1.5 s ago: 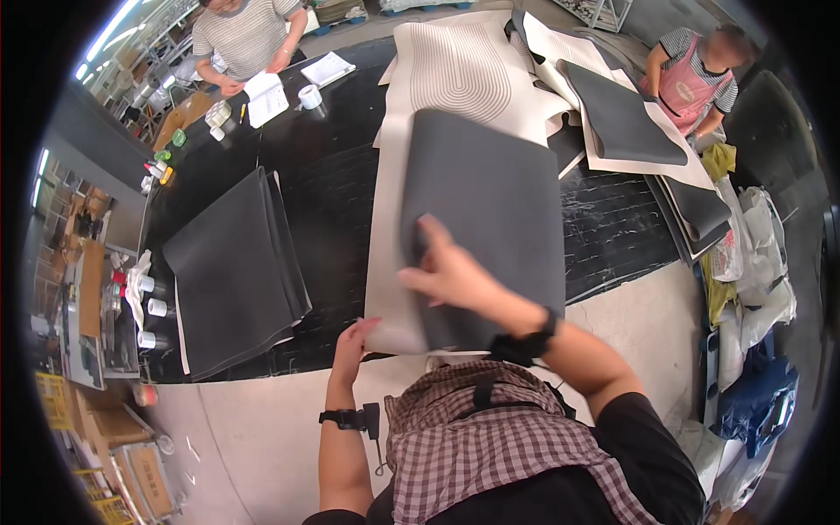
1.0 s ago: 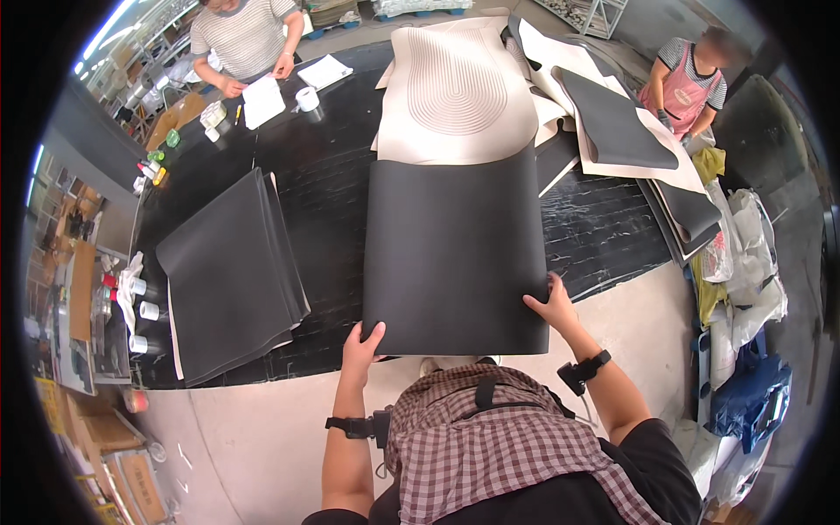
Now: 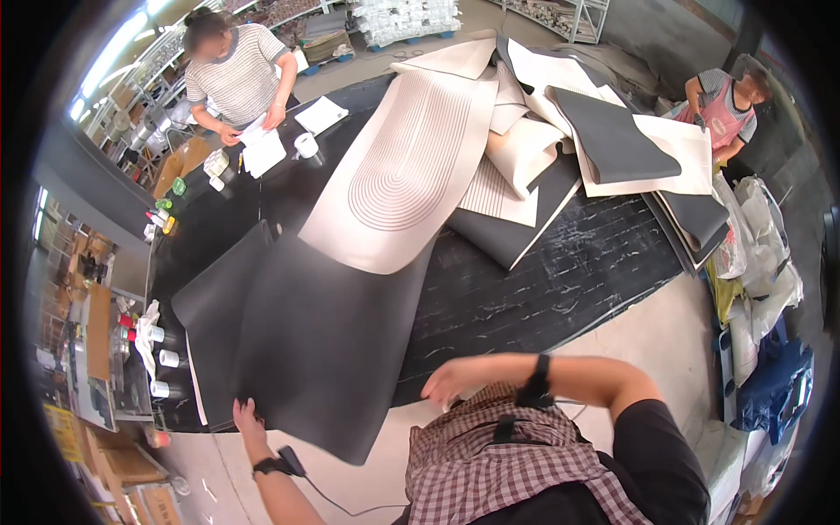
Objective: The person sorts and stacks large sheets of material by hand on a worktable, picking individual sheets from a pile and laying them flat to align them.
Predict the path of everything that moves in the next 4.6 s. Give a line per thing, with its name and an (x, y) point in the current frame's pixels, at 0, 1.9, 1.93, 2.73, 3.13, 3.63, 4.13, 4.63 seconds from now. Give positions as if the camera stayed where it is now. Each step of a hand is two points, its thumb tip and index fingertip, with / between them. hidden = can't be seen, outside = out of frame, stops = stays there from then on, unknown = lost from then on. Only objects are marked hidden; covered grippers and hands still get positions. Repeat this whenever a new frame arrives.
black-backed beige mat with arch pattern: (354, 269) (336, 265) (337, 265) (272, 318) (297, 351) (315, 341) (312, 360) (311, 352)
left hand: (250, 394)/(240, 393) (329, 458)/(341, 452) (329, 458)/(341, 452) (318, 450)/(325, 437) (320, 432)/(319, 433) (265, 382)/(286, 381) (278, 412)/(275, 411) (298, 419)/(294, 438)
right hand: (436, 391)/(427, 393) (468, 224)/(433, 223) (470, 224)/(436, 223) (315, 332)/(292, 289) (345, 393)/(349, 394) (386, 272)/(380, 254) (380, 279)/(381, 254) (362, 266)/(373, 266)

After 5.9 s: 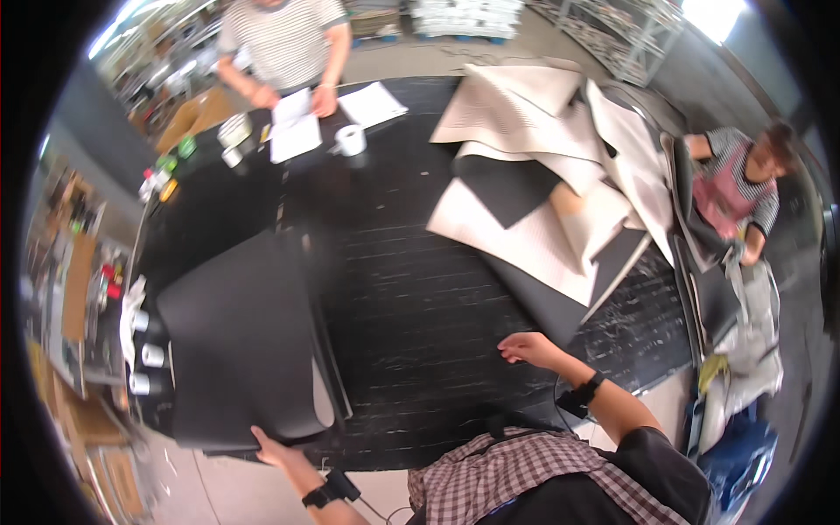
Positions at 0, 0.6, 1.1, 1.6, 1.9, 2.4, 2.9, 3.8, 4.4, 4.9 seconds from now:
L-shaped black-backed beige mat with circles: (633, 151) (633, 151) (657, 152) (688, 178) (612, 219) (584, 257) (539, 263) (636, 346) (618, 369) (690, 328)
left hand: (253, 419)/(259, 426) (325, 430)/(300, 434) (366, 436)/(353, 424) (464, 331)/(465, 314) (433, 363)/(462, 339) (441, 394)/(407, 359) (271, 425)/(239, 411) (345, 405)/(312, 390) (397, 368)/(406, 373) (521, 388)/(537, 355)
right hand: (510, 342)/(502, 340) (609, 224)/(609, 223) (632, 209)/(632, 210) (583, 225)/(587, 219) (476, 307)/(471, 292) (631, 266)/(630, 264) (604, 226)/(592, 233) (678, 346)/(693, 340) (687, 362)/(677, 358) unknown

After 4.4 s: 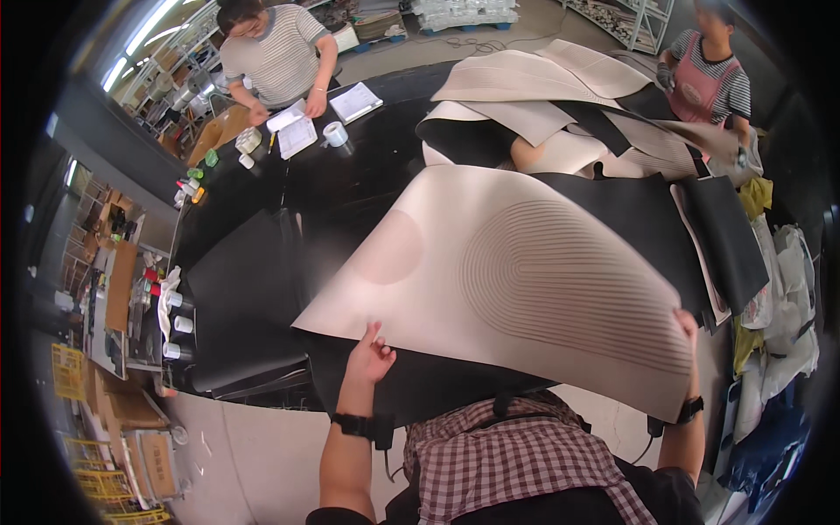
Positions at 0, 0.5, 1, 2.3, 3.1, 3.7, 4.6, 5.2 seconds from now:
L-shaped black-backed beige mat with circles: (492, 282) (375, 175) (378, 207) (384, 231) (371, 222) (361, 223) (438, 305) (462, 320)
left hand: (369, 321)/(380, 327) (464, 332)/(477, 298) (289, 199)/(309, 208) (230, 154)/(240, 151) (292, 230)/(289, 227) (354, 288)/(359, 258) (335, 390)/(329, 382) (313, 389)/(321, 387)
right hand: (675, 314)/(662, 309) outside (335, 241)/(332, 228) (368, 63)/(374, 72) (437, 179)/(448, 182) (373, 127)/(368, 126) (468, 368)/(466, 364) (511, 324)/(502, 326)

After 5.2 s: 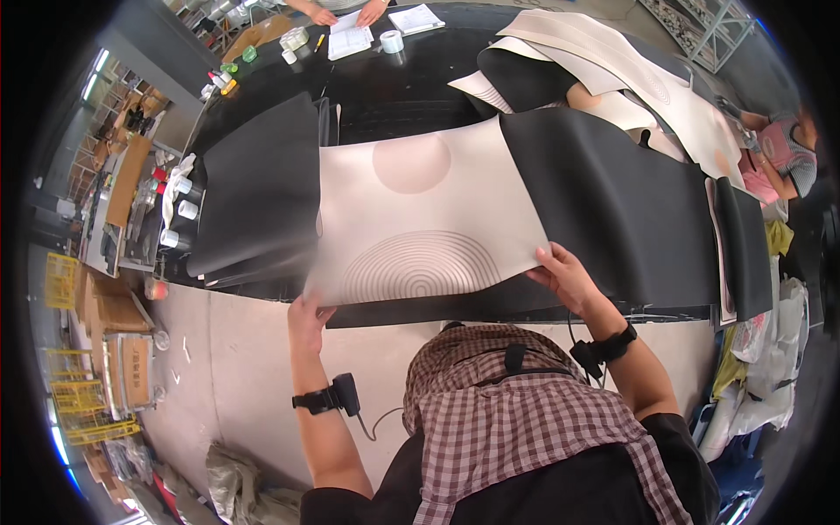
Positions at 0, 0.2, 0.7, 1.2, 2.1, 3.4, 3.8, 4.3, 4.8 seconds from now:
L-shaped black-backed beige mat with circles: (505, 217) (502, 216) (510, 215) (535, 214) (561, 247) (531, 253) (536, 254) (483, 243) (449, 246)
left hand: (315, 283)/(323, 284) (334, 305)/(337, 311) (314, 308)/(318, 312) (337, 293)/(341, 303) (360, 311)/(367, 303) (370, 317)/(376, 311) (359, 317)/(369, 311) (369, 323)/(359, 308) (371, 320)/(383, 331)
right hand: (541, 246)/(529, 249) (527, 282)/(527, 284) (601, 278)/(600, 281) (697, 267)/(694, 270) (716, 298)/(720, 292) (577, 344)/(576, 325) (669, 305)/(679, 298) (531, 245)/(558, 175) (405, 286)/(412, 242)

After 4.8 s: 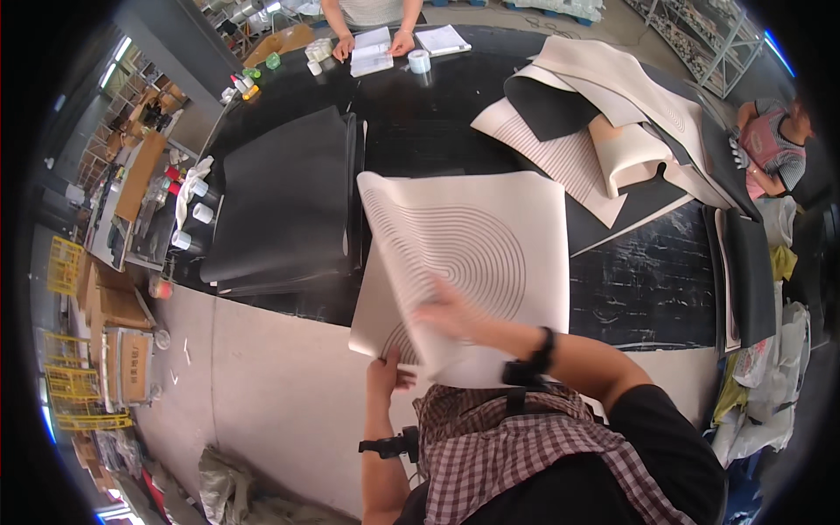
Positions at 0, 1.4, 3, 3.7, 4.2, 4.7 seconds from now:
L-shaped black-backed beige mat with circles: (466, 276) (516, 262) (650, 432) (667, 293) (568, 116) (512, 160)
left hand: (386, 344)/(396, 354) (377, 300)/(352, 283) unknown
right hand: (424, 313)/(431, 270) (654, 388)/(681, 366) unknown

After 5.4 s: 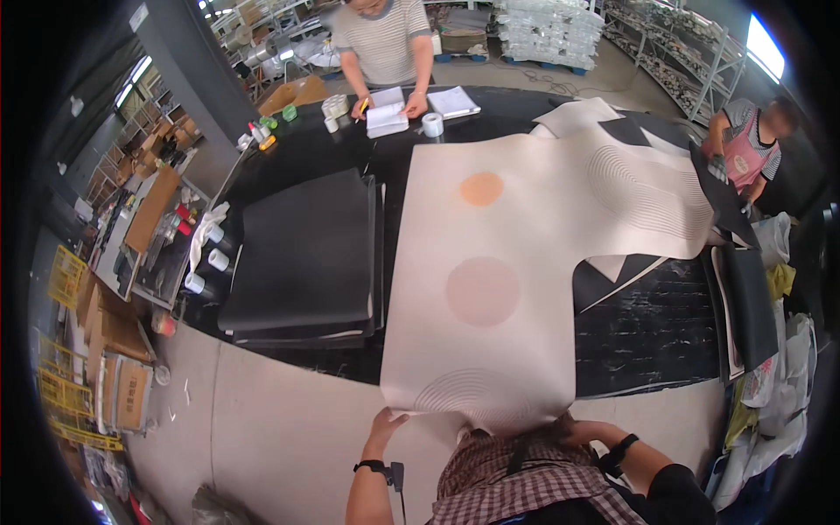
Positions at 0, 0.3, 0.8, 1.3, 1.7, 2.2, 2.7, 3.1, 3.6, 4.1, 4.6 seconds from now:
L-shaped black-backed beige mat with circles: (518, 243) (511, 243) (506, 245) (511, 248) (581, 324) (503, 253) (511, 261) (512, 264) (506, 261) (517, 251) (512, 247)
left hand: (406, 413)/(398, 399) (411, 447)/(405, 435) (420, 503)/(412, 499) (430, 492)/(440, 494) (387, 499)/(402, 489) (378, 397)/(352, 384) (373, 348)/(372, 345) (377, 334)/(362, 323) (378, 347)/(360, 339) (366, 368)/(350, 365) (351, 391)/(360, 388)
right hand: (563, 446)/(559, 428) (529, 428)/(530, 416) (530, 431)/(526, 414) (489, 473)/(490, 467) (505, 473)/(480, 479) (556, 345)/(560, 336) (544, 359)/(566, 346) (560, 327)/(568, 330) (547, 322)/(557, 324) (555, 349)/(563, 349) (549, 397)/(550, 395)

